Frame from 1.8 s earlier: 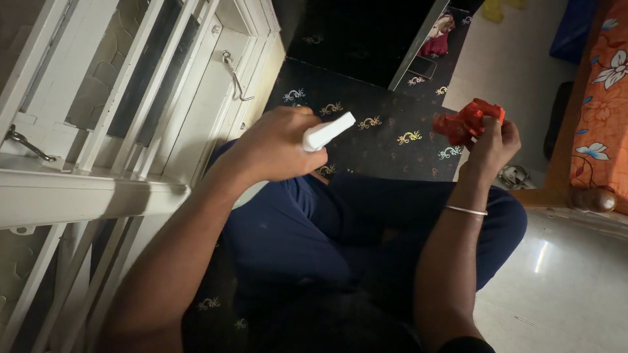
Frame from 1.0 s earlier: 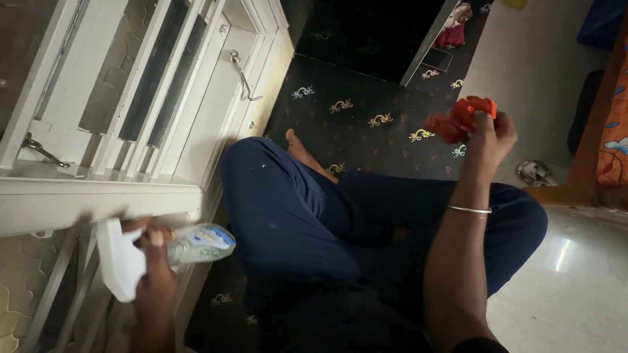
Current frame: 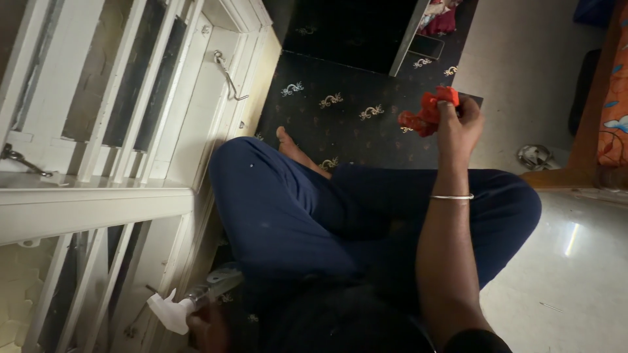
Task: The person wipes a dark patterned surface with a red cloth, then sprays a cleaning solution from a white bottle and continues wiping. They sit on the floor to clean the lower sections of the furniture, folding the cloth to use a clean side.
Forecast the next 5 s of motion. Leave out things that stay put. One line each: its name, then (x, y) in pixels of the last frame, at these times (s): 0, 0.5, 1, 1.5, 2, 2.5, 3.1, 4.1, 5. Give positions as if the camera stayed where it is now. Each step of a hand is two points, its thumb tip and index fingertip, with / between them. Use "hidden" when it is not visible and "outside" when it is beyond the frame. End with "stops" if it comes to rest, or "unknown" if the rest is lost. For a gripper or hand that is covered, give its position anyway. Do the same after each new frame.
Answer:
red cloth: (428, 112) (407, 117) (383, 120) (374, 112) (374, 133) (358, 136) (373, 107) (355, 68) (366, 83)
left hand: (216, 293)/(214, 291) (318, 206)/(321, 204) (360, 109)/(353, 94) (361, 92)/(360, 69) (371, 117)/(377, 97) (350, 113)/(351, 103) (369, 98)/(363, 94) (337, 33)/(341, 42) (333, 37)/(336, 51)
right hand: (445, 102)/(446, 99) (416, 114)/(425, 97) (394, 122)/(399, 112) (384, 107)/(379, 108) (402, 82)/(395, 83) (365, 152)/(370, 143) (398, 79)/(389, 87) (411, 80)/(406, 72) (432, 64)/(414, 74)

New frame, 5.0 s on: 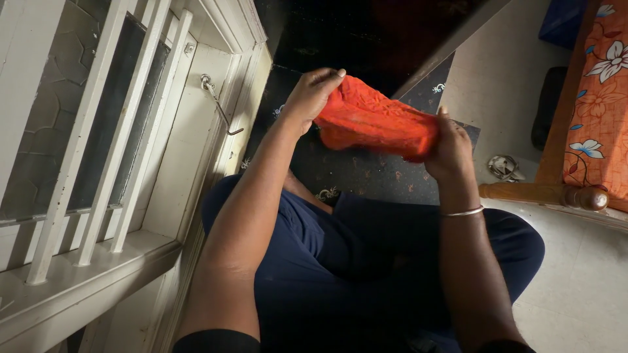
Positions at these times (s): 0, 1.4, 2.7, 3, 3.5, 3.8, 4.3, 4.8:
red cloth: (377, 122) (412, 140) (376, 130) (370, 128) (377, 131) (376, 125) (376, 126) (416, 143)
left hand: (343, 72)/(344, 85) (384, 147)/(381, 139) (337, 110)/(344, 80) (336, 111)/(338, 83) (324, 106)/(332, 79) (315, 91)/(326, 71) (312, 96)/(328, 94) (331, 115)/(341, 121)
right hand: (449, 108)/(427, 114) (470, 115)/(429, 107) (424, 126)/(430, 104) (416, 132)/(421, 115) (428, 135)/(431, 112) (432, 138)/(429, 119) (429, 128)/(429, 119) (461, 115)/(452, 123)

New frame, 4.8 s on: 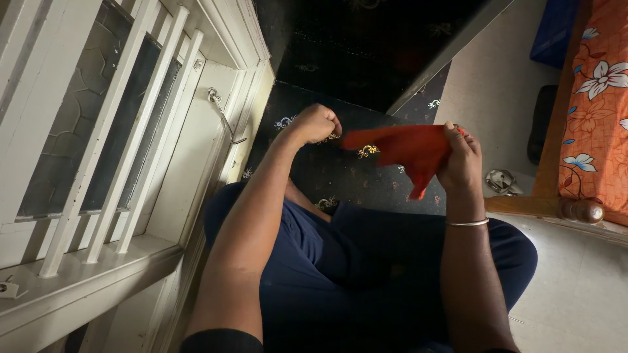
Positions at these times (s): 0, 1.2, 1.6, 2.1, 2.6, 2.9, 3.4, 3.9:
red cloth: (410, 152) (389, 153) (369, 143) (371, 152) (372, 160) (379, 160) (380, 159) (389, 154)
left hand: (329, 126)/(339, 131) (371, 157)/(373, 160) (375, 138)/(387, 129) (378, 157)/(387, 140) (376, 171)/(376, 167) (374, 177)/(376, 172) (371, 180)/(373, 173) (378, 168)/(381, 163)
right hand: (451, 125)/(444, 133) (438, 123)/(427, 128) (404, 133)/(415, 119) (387, 151)/(386, 130) (391, 140)/(388, 147) (386, 147)/(387, 147) (393, 152)/(391, 149) (409, 146)/(408, 129)

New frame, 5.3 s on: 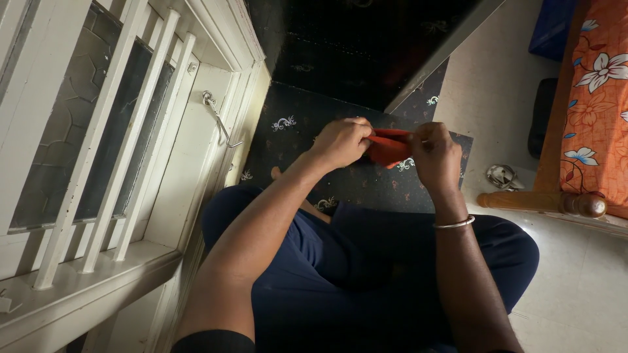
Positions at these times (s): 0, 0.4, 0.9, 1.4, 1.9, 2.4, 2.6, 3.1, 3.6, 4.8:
red cloth: (390, 146) (380, 143) (378, 143) (388, 141) (367, 140) (380, 140) (392, 153) (391, 159) (405, 156) (411, 147)
left hand: (369, 141)/(369, 138) (368, 137)/(371, 131) (368, 131)/(368, 125) (367, 122)/(367, 110) (364, 116)/(369, 98) (361, 114)/(365, 99) (357, 133)/(358, 117) (350, 131)/(347, 109) (347, 126)/(342, 99) (322, 93)/(311, 66)
right hand: (411, 135)/(418, 131) (405, 151)/(395, 138) (398, 151)/(401, 141) (412, 137)/(418, 119) (389, 149)/(394, 127) (405, 146)/(401, 139) (411, 147)/(415, 137) (364, 165)/(385, 137) (391, 145)/(409, 129) (384, 138)/(413, 121)

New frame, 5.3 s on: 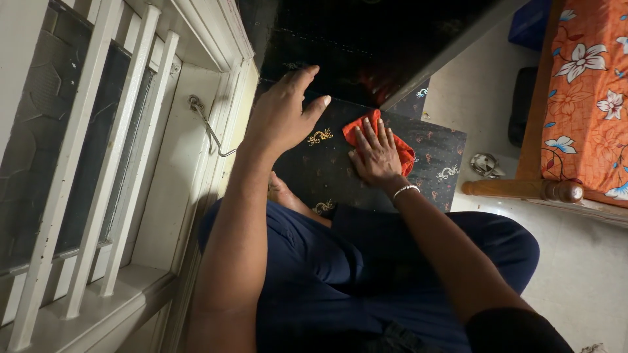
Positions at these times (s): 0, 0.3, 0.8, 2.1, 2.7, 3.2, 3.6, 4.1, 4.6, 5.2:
red cloth: (378, 143) (376, 139) (376, 138) (346, 192) (342, 151) (352, 125) (357, 140) (385, 176) (446, 156) (393, 186)
right hand: (351, 153)/(359, 125) (351, 144)/(358, 118) (354, 141)/(358, 115) (336, 207)/(326, 198) (341, 144)/(336, 138) (350, 116)/(343, 108) (361, 139)/(355, 127) (381, 184)/(377, 180) (445, 173)/(447, 147) (390, 202)/(398, 190)

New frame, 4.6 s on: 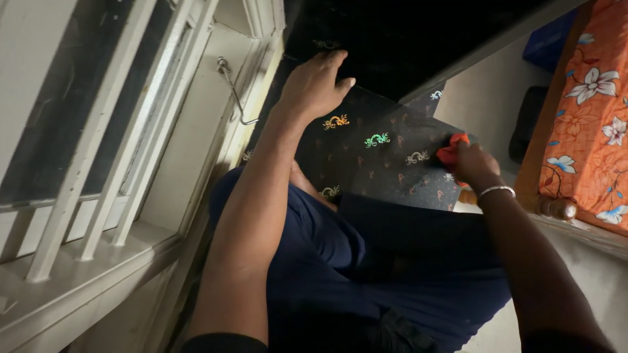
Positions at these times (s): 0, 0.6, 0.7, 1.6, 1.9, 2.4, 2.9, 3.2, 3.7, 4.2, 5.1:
red cloth: (455, 157) (399, 181) (401, 181) (369, 153) (383, 150) (460, 149) (418, 189) (378, 182) (371, 177) (396, 136) (399, 151)
right hand: (452, 173)/(457, 148) (395, 196)/(403, 185) (394, 188)/(400, 178) (370, 160)/(363, 144) (391, 150)/(385, 134) (462, 147)/(470, 145) (408, 195)/(421, 194) (377, 188)/(385, 196) (368, 199)/(370, 181) (394, 139)/(401, 131) (396, 155)/(396, 141)

